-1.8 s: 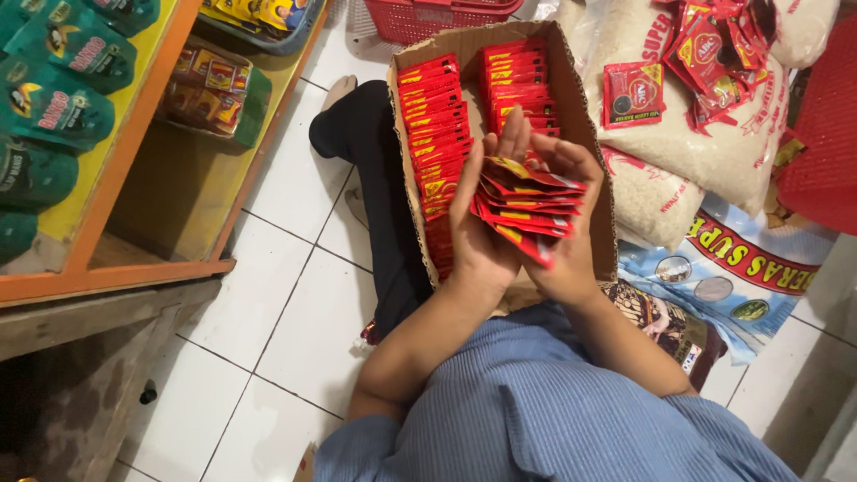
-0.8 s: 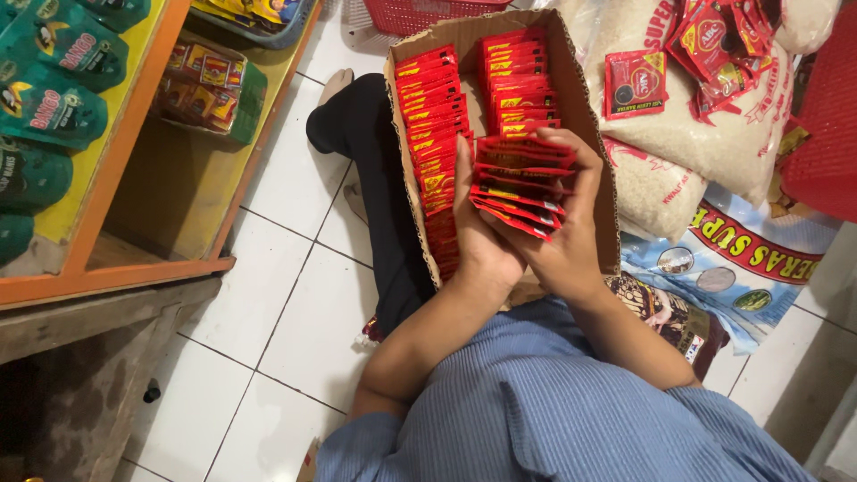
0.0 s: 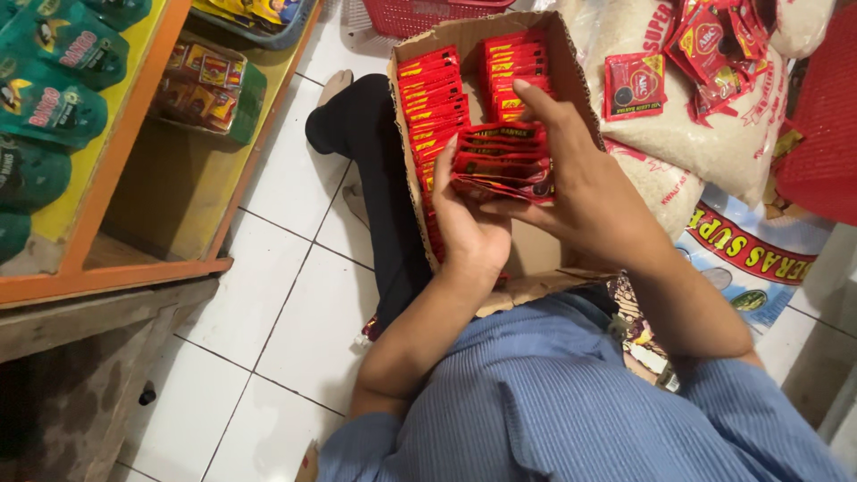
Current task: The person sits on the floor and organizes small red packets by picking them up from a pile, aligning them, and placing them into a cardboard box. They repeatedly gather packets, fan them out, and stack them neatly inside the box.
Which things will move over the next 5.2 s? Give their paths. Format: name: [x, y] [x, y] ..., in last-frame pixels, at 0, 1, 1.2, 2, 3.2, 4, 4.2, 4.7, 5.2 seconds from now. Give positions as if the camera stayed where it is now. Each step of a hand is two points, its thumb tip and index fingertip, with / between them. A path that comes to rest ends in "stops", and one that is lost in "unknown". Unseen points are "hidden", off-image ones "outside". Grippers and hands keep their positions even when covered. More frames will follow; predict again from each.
stack of red coffee packets: [502, 162] [525, 143] [525, 150] [544, 188] [522, 166] [524, 146] [524, 145] [528, 144] hidden
left hand: [447, 150]/[477, 137] [537, 161]/[539, 140] [536, 171]/[505, 129] [559, 211]/[530, 163] [492, 135]/[523, 139] [482, 147]/[497, 137] [483, 142]/[499, 134] [511, 142]/[500, 127] [724, 174]/[738, 92]
right hand: [495, 214]/[527, 90] [525, 188]/[539, 119] [527, 195]/[545, 126] [558, 220]/[539, 151] [544, 186]/[532, 147] [520, 187]/[508, 128] [525, 191]/[504, 131] [508, 199]/[513, 123] [792, 142]/[819, 113]

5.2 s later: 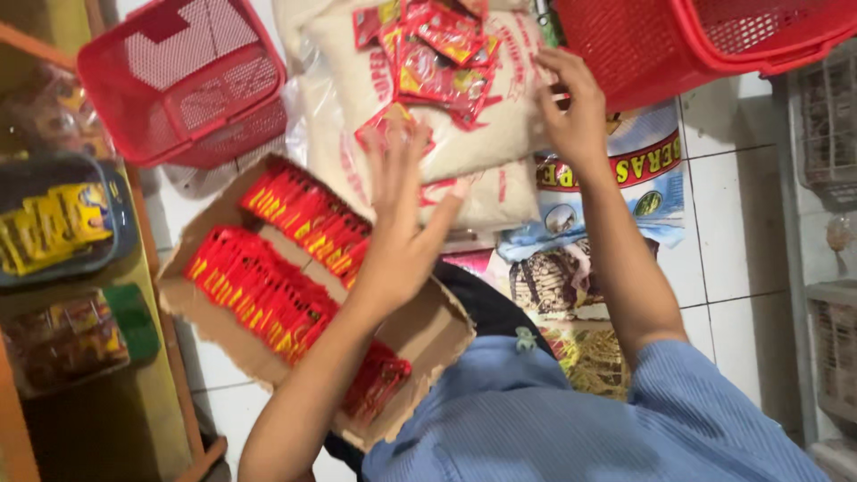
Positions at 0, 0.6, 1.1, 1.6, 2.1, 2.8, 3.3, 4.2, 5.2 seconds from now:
bunch of red coffee packets: hidden hidden hidden hidden [475, 41] [494, 86] [438, 86] [435, 115] [409, 118]
left hand: [459, 196]/[418, 124] [513, 125]/[493, 49] [500, 126]/[470, 58] [472, 113]/[434, 56] [405, 114]/[411, 56] [420, 135]/[381, 84] [477, 103]/[458, 66] [418, 113]/[421, 103] [391, 122]/[394, 109]
right hand: [533, 83]/[533, 49] [569, 42]/[563, 21] [578, 36]/[580, 21] outside [485, 63]/[480, 33] [504, 100]/[507, 72] [513, 89]/[462, 89] [479, 63]/[483, 9] [531, 48]/[543, 7]

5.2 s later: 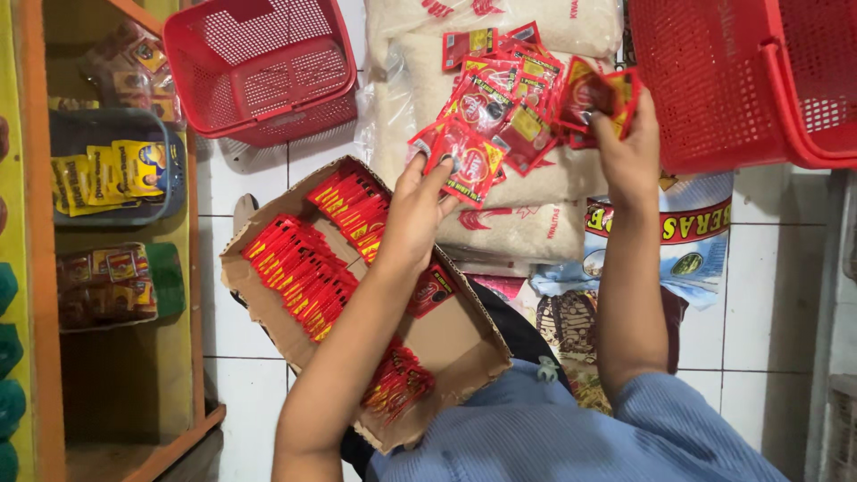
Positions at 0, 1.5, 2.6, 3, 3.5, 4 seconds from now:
bunch of red coffee packets: [462, 158] [351, 296] [331, 297] [361, 292] [328, 319] [357, 306]
left hand: [446, 162]/[449, 147] [336, 309]/[336, 286] [309, 319]/[282, 300] [347, 303]/[352, 293] [315, 320]/[305, 292] [331, 321]/[320, 298]
right hand: [592, 111]/[610, 74] [407, 271]/[410, 241] [415, 296]/[405, 262] [382, 308]/[368, 293] [428, 327]/[418, 306] [393, 313]/[392, 299]

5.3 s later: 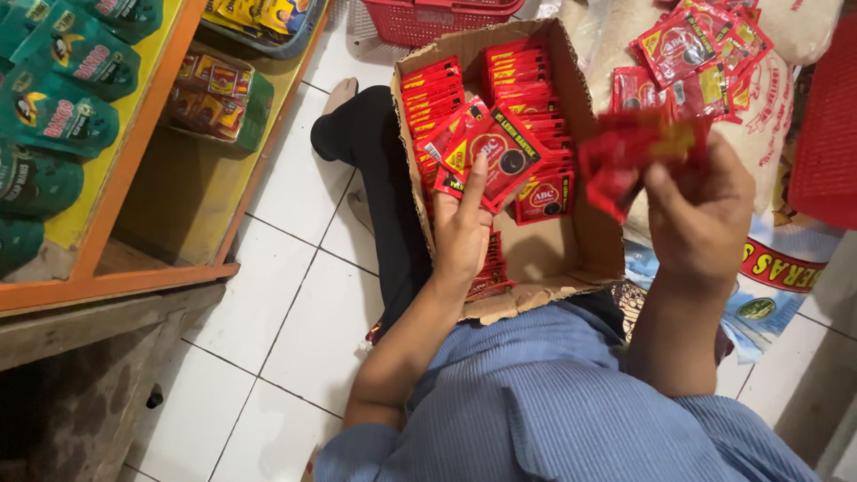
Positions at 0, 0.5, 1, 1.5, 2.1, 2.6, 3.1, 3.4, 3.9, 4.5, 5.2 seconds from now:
bunch of red coffee packets: [493, 154] [532, 177] [540, 187] [528, 173] [535, 172] [524, 167] [521, 168] [524, 168] [543, 166] [595, 160] [550, 186]
left hand: [479, 167]/[474, 136] [511, 174]/[514, 155] [503, 178]/[523, 157] [483, 169]/[493, 144] [534, 194]/[507, 147] [518, 197]/[497, 158] [519, 194]/[496, 152] [523, 195]/[502, 151] [529, 189]/[501, 146] [463, 157]/[476, 132] [482, 174]/[483, 148]
right hand: [653, 175]/[668, 139] [606, 204]/[582, 175] [576, 194]/[582, 159] [631, 200]/[631, 173] [561, 196]/[575, 149] [588, 184]/[594, 150] [593, 175]/[594, 153] [593, 167]/[594, 157] [586, 163]/[580, 152] [605, 159]/[617, 127] [558, 197]/[552, 179]

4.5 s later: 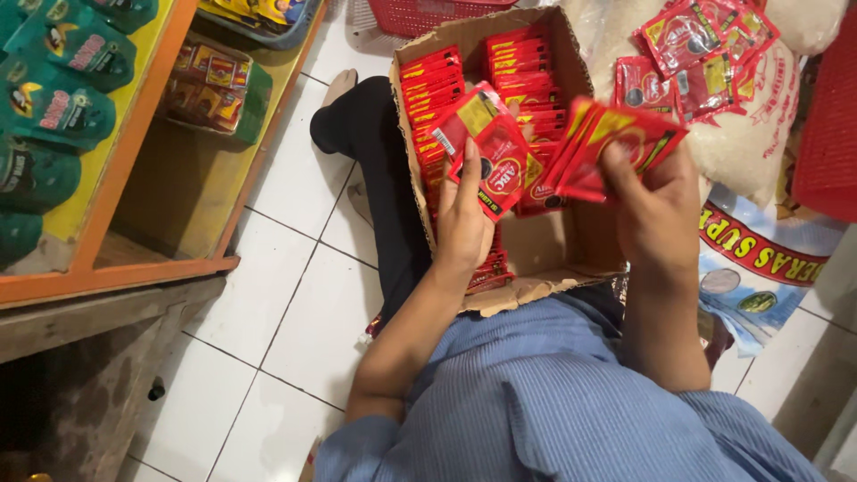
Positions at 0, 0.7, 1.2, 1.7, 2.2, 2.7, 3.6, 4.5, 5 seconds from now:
bunch of red coffee packets: [603, 151] [557, 176] [572, 142] [558, 150] [602, 181] [525, 178] [529, 159] [513, 156] [499, 155]
left hand: [468, 148]/[482, 122] [488, 164]/[489, 138] [483, 150]/[487, 127] [469, 150]/[488, 127] [468, 138]/[509, 106] [498, 159]/[542, 149] [462, 146]/[500, 124] [445, 143]/[496, 129] [441, 147]/[472, 128]
right hand: [613, 150]/[626, 118] [564, 188]/[559, 171] [611, 128]/[588, 102] [589, 144]/[572, 130] [620, 179]/[617, 152] [529, 188]/[531, 135] [499, 205]/[551, 102] [492, 178]/[540, 107] [503, 190]/[497, 86]

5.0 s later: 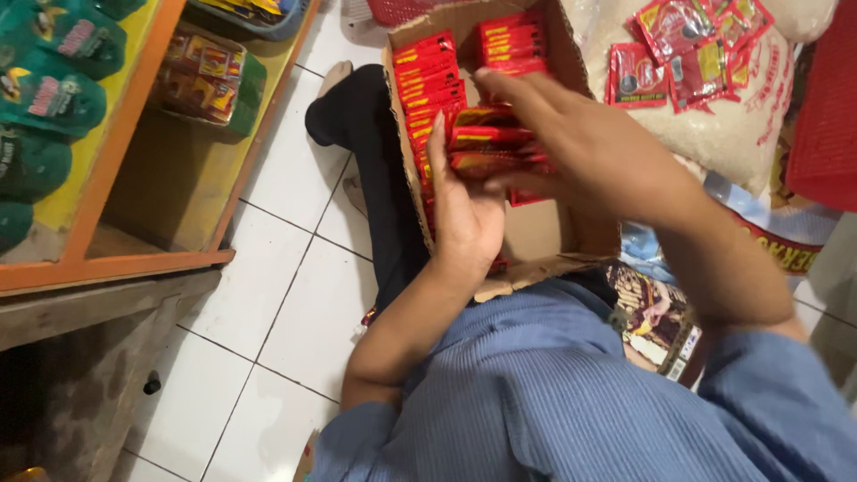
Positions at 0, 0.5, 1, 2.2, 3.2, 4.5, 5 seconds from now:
bunch of red coffee packets: [493, 143] [517, 151] [530, 159] [528, 167] [532, 162] hidden hidden
small handful of red coffee packets: [741, 19] hidden hidden hidden hidden [756, 37] [788, 40]
left hand: [434, 138]/[465, 118] [463, 135]/[494, 120] [465, 151]/[486, 127] [491, 159]/[504, 156] [511, 157]/[506, 129] [670, 131]/[692, 46] [642, 123]/[691, 66]
right hand: [497, 179]/[488, 72] [502, 185]/[528, 120] [543, 182]/[547, 140] [530, 188]/[515, 136] [533, 190]/[525, 131] [739, 35]/[763, 27] [797, 40]/[819, 23]

